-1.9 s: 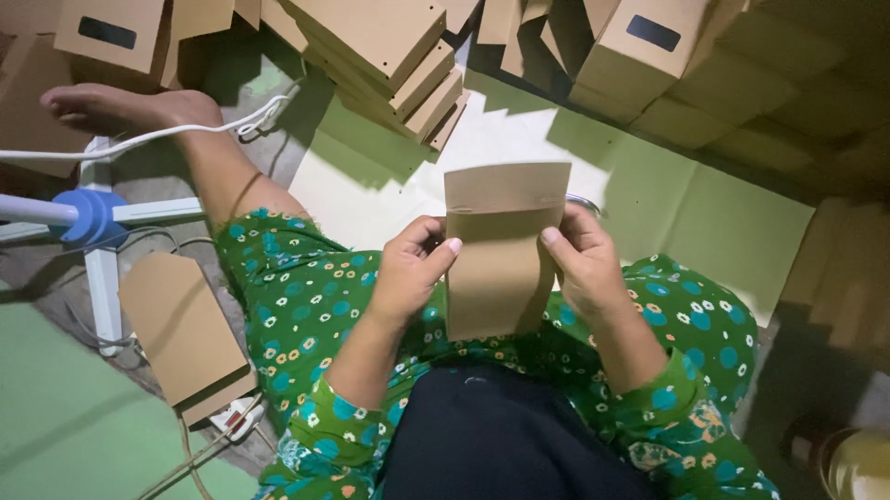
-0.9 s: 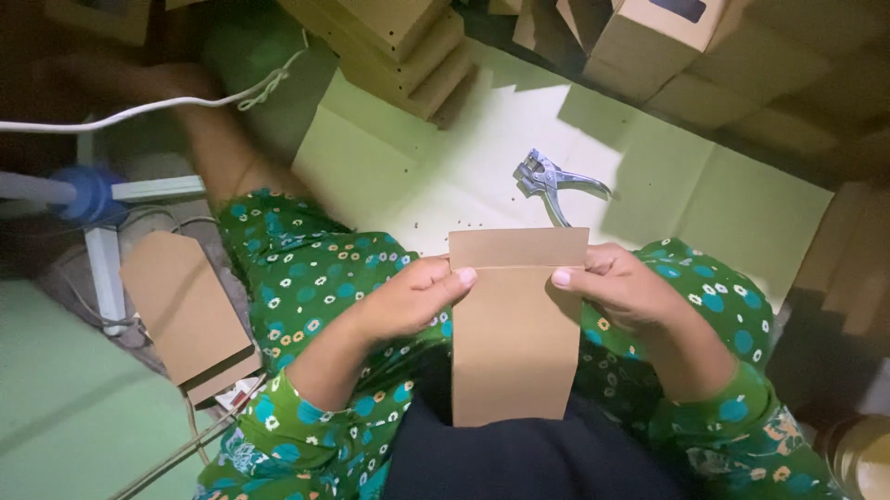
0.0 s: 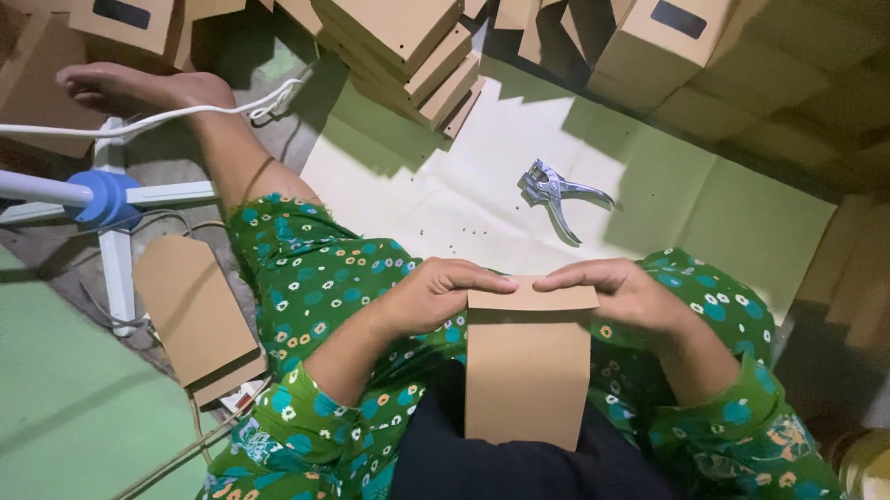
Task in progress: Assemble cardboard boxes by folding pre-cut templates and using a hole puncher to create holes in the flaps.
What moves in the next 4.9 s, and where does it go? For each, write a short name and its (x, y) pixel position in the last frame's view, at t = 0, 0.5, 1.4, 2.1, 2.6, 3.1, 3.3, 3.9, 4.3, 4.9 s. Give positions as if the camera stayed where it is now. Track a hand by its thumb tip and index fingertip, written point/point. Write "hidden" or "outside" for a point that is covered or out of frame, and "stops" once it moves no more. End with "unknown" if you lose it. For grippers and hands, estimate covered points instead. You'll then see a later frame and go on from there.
brown cardboard box with window: (528, 361) (533, 291) (370, 115) (376, 91) (404, 91) (410, 112) (410, 108) (403, 107) (404, 110) (434, 119)
metal hole puncher: (555, 190) (555, 190) (550, 187) (510, 211) (519, 221) (516, 217) (517, 218) (519, 220) (514, 215) (540, 209)
left hand: (485, 293)/(511, 280) (480, 295)/(517, 280) (425, 187)/(415, 175) (464, 171)/(446, 152) (475, 185)/(461, 166) (479, 200)/(471, 182) (477, 196)/(464, 176) (477, 201)/(462, 179) (468, 211)/(468, 199) (447, 201)/(439, 188)
right hand: (572, 308)/(544, 279) (572, 276)/(556, 267) (544, 233)/(567, 199) (509, 263)/(502, 227) (513, 263)/(508, 229) (515, 261)/(511, 231) (514, 263)/(510, 231) (518, 262)/(508, 238) (506, 253)/(511, 211) (542, 246)/(535, 208)

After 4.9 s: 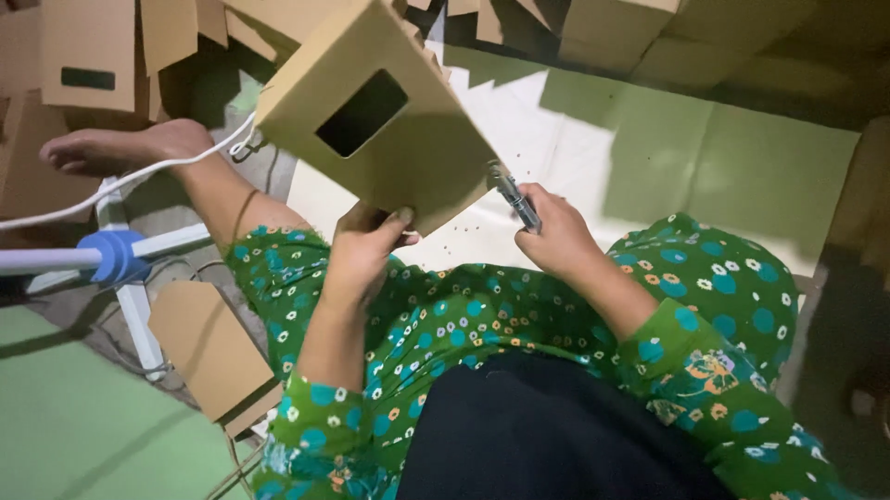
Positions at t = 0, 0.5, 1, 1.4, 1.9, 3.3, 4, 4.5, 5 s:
brown cardboard box with window: (382, 128) (456, 93) (474, 87) (475, 88) (457, 87) (311, 1) outside stops
brown cardboard box with window: outside outside outside outside outside outside outside outside (593, 59)
metal hole puncher: (515, 197) (491, 219) (490, 216) (488, 217) (491, 216) (533, 168) (549, 181) stops
left hand: (413, 210)/(404, 197) (457, 179)/(447, 172) (468, 170)/(460, 163) (470, 170)/(462, 161) (450, 138)/(427, 120) outside outside (584, 19)/(565, 0) (505, 160)/(489, 140)
right hand: (524, 235)/(511, 197) (500, 256)/(497, 210) (498, 257)/(499, 208) (500, 257)/(503, 210) (498, 258)/(493, 216) (528, 186)/(551, 139) (621, 77)/(671, 34) (638, 69)/(668, 43) (616, 95)/(641, 91)

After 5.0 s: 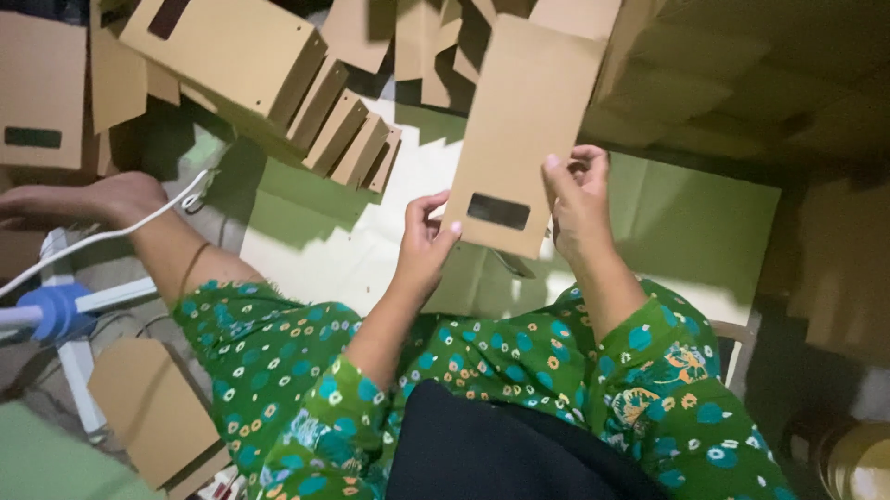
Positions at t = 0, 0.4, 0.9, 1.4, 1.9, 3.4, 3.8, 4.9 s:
brown cardboard box with window: (526, 132) (410, 291) (401, 317) (387, 299) (406, 346) (440, 394) (446, 395) (411, 322)
left hand: (452, 218)/(439, 198) (339, 274)/(339, 260) (347, 292)/(340, 284) (370, 305)/(360, 289) (374, 328)/(373, 320) (406, 324)/(416, 350) (405, 336)/(414, 341) (349, 335)/(337, 294)
right hand: (551, 161)/(574, 157) (459, 283)/(483, 252) (447, 293)/(454, 294) (431, 317)/(449, 301) (449, 304)/(450, 272) (464, 326)/(452, 314) (460, 328)/(443, 310) (457, 312)/(447, 307)

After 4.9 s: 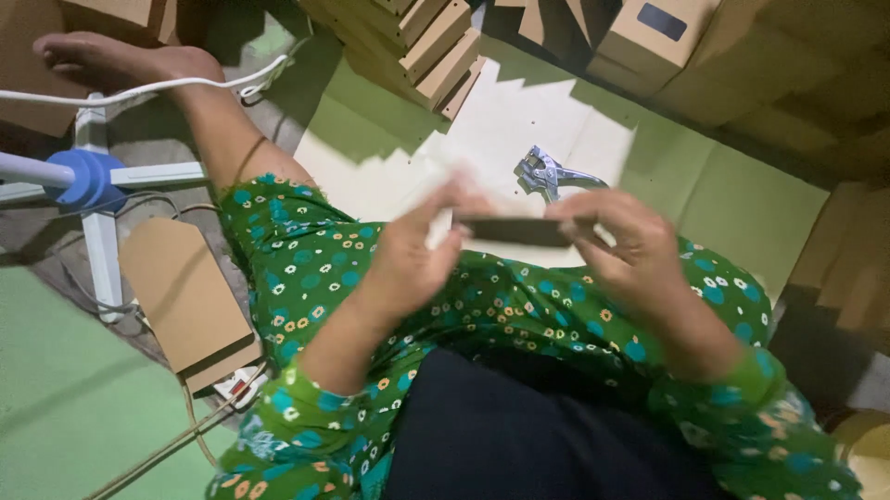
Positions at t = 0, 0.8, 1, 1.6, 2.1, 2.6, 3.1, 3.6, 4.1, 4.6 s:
brown cardboard box with window: (515, 231) (367, 125) (362, 104) (390, 76) (402, 86) (398, 88) (405, 87) (426, 100) (492, 88) (515, 88)
metal hole puncher: (549, 175) (546, 174) (544, 176) (520, 206) (533, 202) (528, 204) (536, 195) (539, 193) (521, 209) (518, 210)
left hand: (456, 230)/(458, 184) (421, 199)/(405, 181) (428, 183)/(416, 168) (471, 159)/(454, 138) (476, 178)/(458, 148) (470, 181)/(453, 148) (462, 186)/(466, 172) (433, 196)/(427, 190) (476, 182)/(473, 176) (492, 176)/(481, 156)
right hand: (563, 227)/(556, 220) (541, 219)/(561, 189) (551, 205)/(553, 200) (512, 252)/(502, 216) (512, 249)/(510, 219) (519, 247)/(510, 231) (521, 235)/(525, 188) (536, 239)/(526, 206) (517, 253)/(516, 209) (510, 257)/(512, 212)

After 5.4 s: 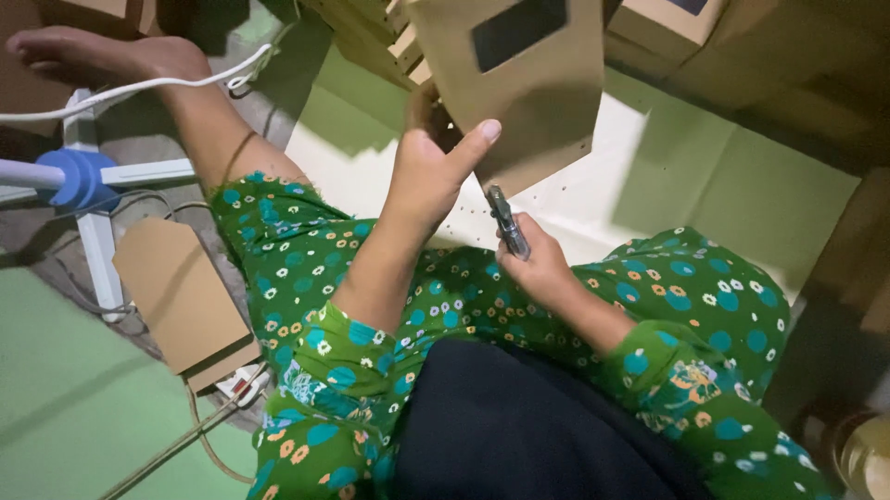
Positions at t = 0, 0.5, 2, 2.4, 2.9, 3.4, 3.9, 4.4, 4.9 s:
brown cardboard box with window: (517, 76) (339, 67) (333, 112) stops
brown cardboard box with window: (670, 14) (670, 14) outside outside outside (685, 18) (550, 157) (462, 262) (446, 191)
metal hole puncher: (506, 222) (496, 190) (694, 81) (537, 222) stops
left hand: (491, 126)/(458, 81) (338, 110)/(307, 95) (628, 23)/(598, 14) (627, 25)/(604, 29) (636, 11)/(614, 16) (574, 69)/(558, 71) (469, 174)/(459, 159) (400, 224)/(395, 213) (464, 249)/(423, 200)
right hand: (500, 256)/(500, 237) (546, 227)/(532, 182) (584, 161)/(598, 135) (590, 158)/(594, 132) (599, 146)/(612, 117) (665, 106)/(685, 104) (567, 180)/(600, 149) (518, 250)/(538, 230) (450, 292)/(466, 256)

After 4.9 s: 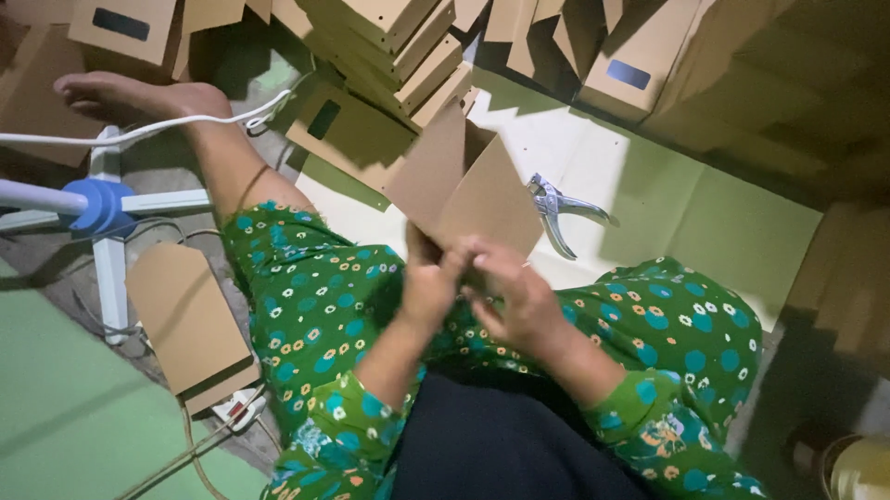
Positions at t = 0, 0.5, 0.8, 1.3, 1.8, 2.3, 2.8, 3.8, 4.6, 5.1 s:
brown cardboard box with window: (466, 187) (488, 247) (488, 246) (485, 307) (508, 339) (512, 343) (507, 356) (515, 202) (400, 133) (385, 114)
metal hole puncher: (555, 204) (555, 204) (555, 204) (555, 204) (555, 204) (555, 204) (555, 204) hidden (543, 198) (504, 216)
left hand: (474, 252)/(437, 211) (436, 252)/(419, 222) (437, 249)/(434, 237) (450, 293)/(451, 283) (476, 293)/(461, 322) (473, 289)/(476, 307) (477, 281)/(499, 260) (451, 255)/(437, 208) (440, 205)/(432, 198) (444, 178)/(424, 160)
right hand: (461, 290)/(477, 254) (527, 240)/(553, 226) (543, 238)/(548, 240) (527, 282)/(521, 260) (543, 287)/(535, 296) (544, 294)/(528, 279) (542, 282)/(524, 263) (558, 246)/(547, 242) (537, 250)/(563, 219) (499, 269)/(499, 243)

